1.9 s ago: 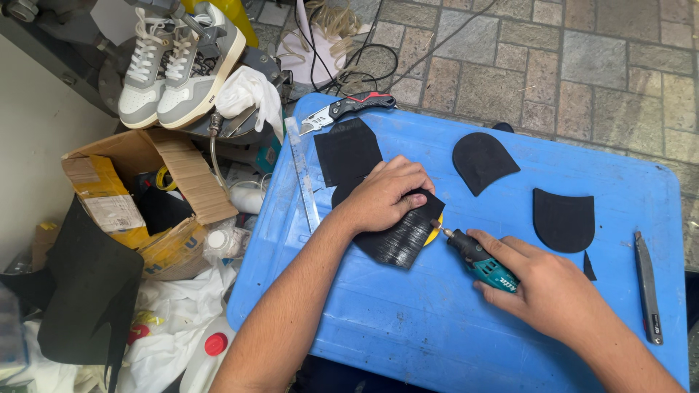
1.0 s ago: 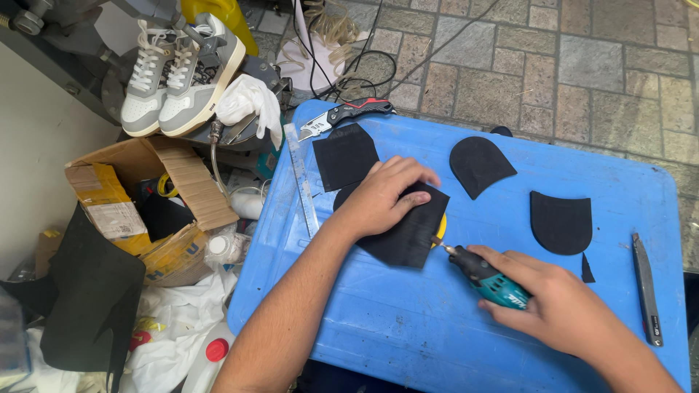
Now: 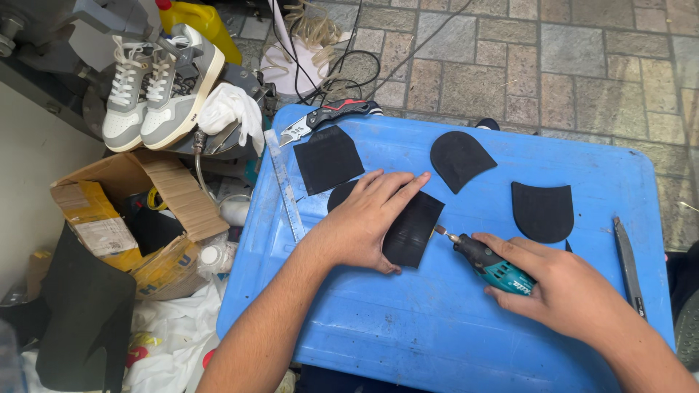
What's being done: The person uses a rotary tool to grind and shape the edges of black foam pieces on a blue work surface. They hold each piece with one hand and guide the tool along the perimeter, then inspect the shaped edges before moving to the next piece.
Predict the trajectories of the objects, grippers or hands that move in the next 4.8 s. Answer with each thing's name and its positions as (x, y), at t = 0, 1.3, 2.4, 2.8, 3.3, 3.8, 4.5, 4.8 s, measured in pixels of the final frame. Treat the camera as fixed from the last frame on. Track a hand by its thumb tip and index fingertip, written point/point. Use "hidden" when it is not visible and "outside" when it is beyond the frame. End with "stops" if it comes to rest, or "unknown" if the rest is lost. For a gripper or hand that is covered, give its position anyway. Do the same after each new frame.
teal and black rotary tool: (494, 266) (486, 280) (484, 287) (484, 283) stops
left hand: (391, 278)/(425, 174) (394, 265)/(419, 190) (393, 269)/(421, 190) stops
right hand: (492, 297)/(472, 234) (486, 310)/(466, 251) (485, 318)/(461, 256) (484, 316)/(460, 255) (486, 310)/(465, 251) (486, 313)/(459, 253) (483, 315)/(463, 255) (480, 315)/(458, 253)

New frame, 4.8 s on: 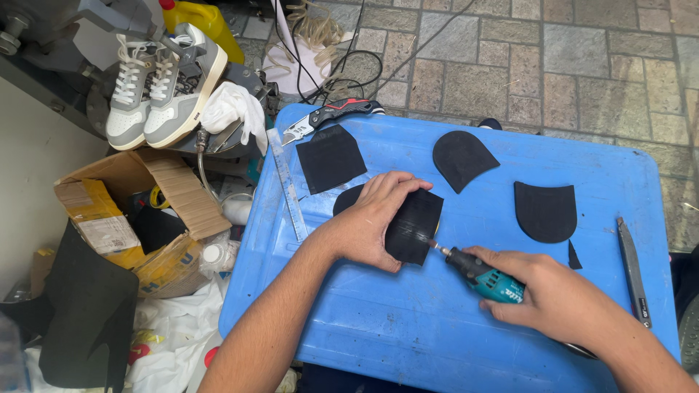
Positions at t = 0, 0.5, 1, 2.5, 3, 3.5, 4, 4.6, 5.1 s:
teal and black rotary tool: (488, 279) (487, 283) (484, 290) (484, 297) (483, 301) (482, 298) (481, 296) (480, 295) (500, 280)
large black foam sole piece: (407, 225) (406, 224) (405, 223) (405, 223) (406, 222) (405, 222) (404, 221) (404, 219) (407, 247)
left hand: (395, 268)/(427, 186) (396, 264)/(425, 182) (396, 263)/(424, 184) (399, 264)/(425, 182) (399, 264)/(425, 182) (399, 264)/(425, 181) (400, 263)/(424, 181) (400, 261)/(424, 180) (395, 296)/(434, 210)
right hand: (481, 313)/(459, 252) (483, 316)/(465, 255) (480, 323)/(460, 262) (478, 329)/(459, 265) (477, 335)/(458, 271) (474, 331)/(457, 267) (472, 329)/(458, 263) (471, 328)/(458, 263) (499, 308)/(478, 247)

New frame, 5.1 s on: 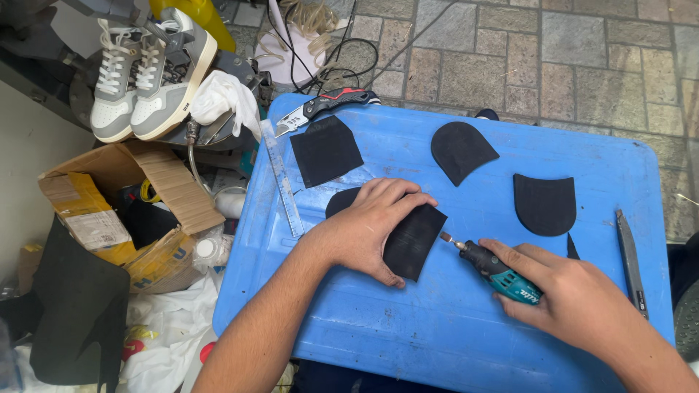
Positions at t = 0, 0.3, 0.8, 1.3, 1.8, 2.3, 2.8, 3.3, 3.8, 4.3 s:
left hand: (394, 290)/(433, 203) (395, 290)/(436, 208) (394, 288)/(435, 207) (395, 286)/(432, 207) (396, 271)/(437, 196) (403, 274)/(438, 193) (402, 271)/(437, 191) (401, 273)/(437, 191) (399, 275)/(440, 194) (404, 271)/(438, 191)

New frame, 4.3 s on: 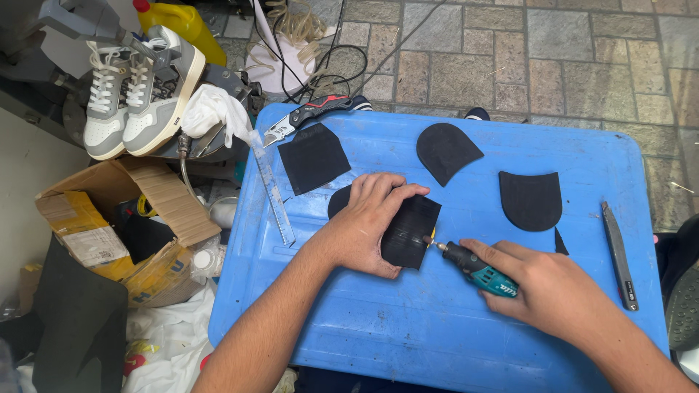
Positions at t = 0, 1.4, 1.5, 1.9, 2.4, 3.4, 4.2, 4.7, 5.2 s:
teal and black rotary tool: (482, 272) (476, 285) (477, 288) (477, 296) (479, 303) (513, 299) (503, 290) stops
large black foam sole piece: (403, 229) (402, 227) (401, 227) (401, 227) (401, 227) (402, 284) stops
left hand: (396, 271)/(424, 190) (397, 272)/(420, 185) (397, 271)/(421, 185) (398, 271)/(420, 184) (404, 276)/(420, 181) (436, 246)/(431, 243) (437, 247)/(438, 244) stops
right hand: (486, 298)/(460, 239) (479, 319)/(453, 259) (477, 320)/(451, 260) (475, 328)/(449, 268) (484, 337)/(453, 275) (507, 324)/(490, 265) (497, 314)/(483, 256) stops

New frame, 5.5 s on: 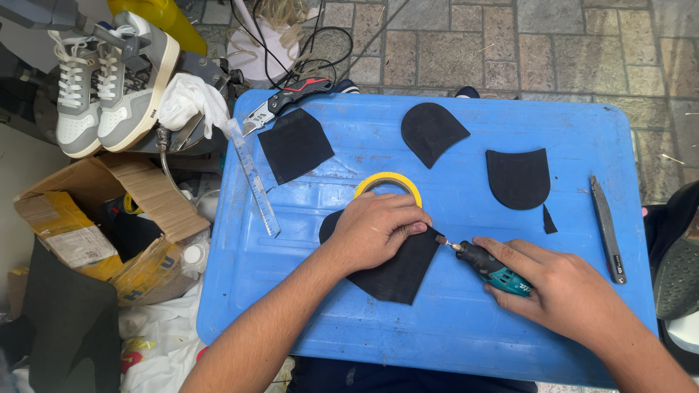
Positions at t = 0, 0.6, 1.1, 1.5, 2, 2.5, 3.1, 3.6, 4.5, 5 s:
teal and black rotary tool: (495, 270) (492, 270) (486, 264) (485, 264) (480, 272) (485, 264) (480, 272) (480, 282) (557, 280) (564, 278)
large black foam sole piece: (391, 269) (384, 269) (382, 268) (382, 269) (380, 269) (380, 269) (380, 269) (379, 269) (434, 261) (433, 271)
left hand: (426, 230)/(427, 226) (420, 226)/(418, 223) (418, 226)/(417, 225) (417, 226)/(417, 224) (416, 227)/(418, 225) (417, 228)/(419, 226) (415, 227)/(417, 225) (415, 224)/(417, 221) (423, 302)/(457, 210) (422, 311)/(457, 233)
right hand: (487, 296)/(471, 236) (489, 295)/(469, 238) (481, 289)/(464, 231) (482, 290)/(462, 231) (480, 296)/(458, 238) (483, 291)/(462, 232) (479, 298)/(456, 240) (483, 308)/(456, 251) (545, 313)/(531, 248) (555, 313)/(538, 245)

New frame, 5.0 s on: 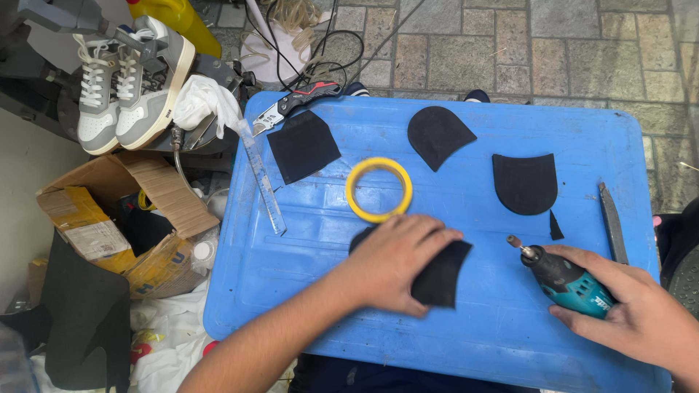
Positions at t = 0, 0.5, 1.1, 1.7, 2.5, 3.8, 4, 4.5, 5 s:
teal and black rotary tool: (568, 284) (507, 276) (511, 266) (504, 275) (507, 281) (502, 300) (502, 298) (502, 305) (504, 303)
large black foam sole piece: (435, 273) (418, 249) (416, 249) (417, 248) (418, 246) stops
yellow tape roll: (379, 190) (365, 165) stops
left hand: (422, 312)/(458, 235) (399, 295)/(446, 207) (400, 294)/(445, 204) (400, 292)/(443, 203) (402, 292)/(444, 201) (404, 289)/(443, 198) (405, 289)/(442, 197) (407, 288)/(442, 196) (409, 284)/(440, 195)
right hand: (558, 319)/(543, 250) (508, 304)/(495, 244) (516, 296)/(496, 235) (509, 301)/(489, 245) (512, 312)/(495, 253) (504, 331)/(485, 271) (505, 327)/(487, 269) (506, 335)/(482, 275) (501, 335)/(485, 276)

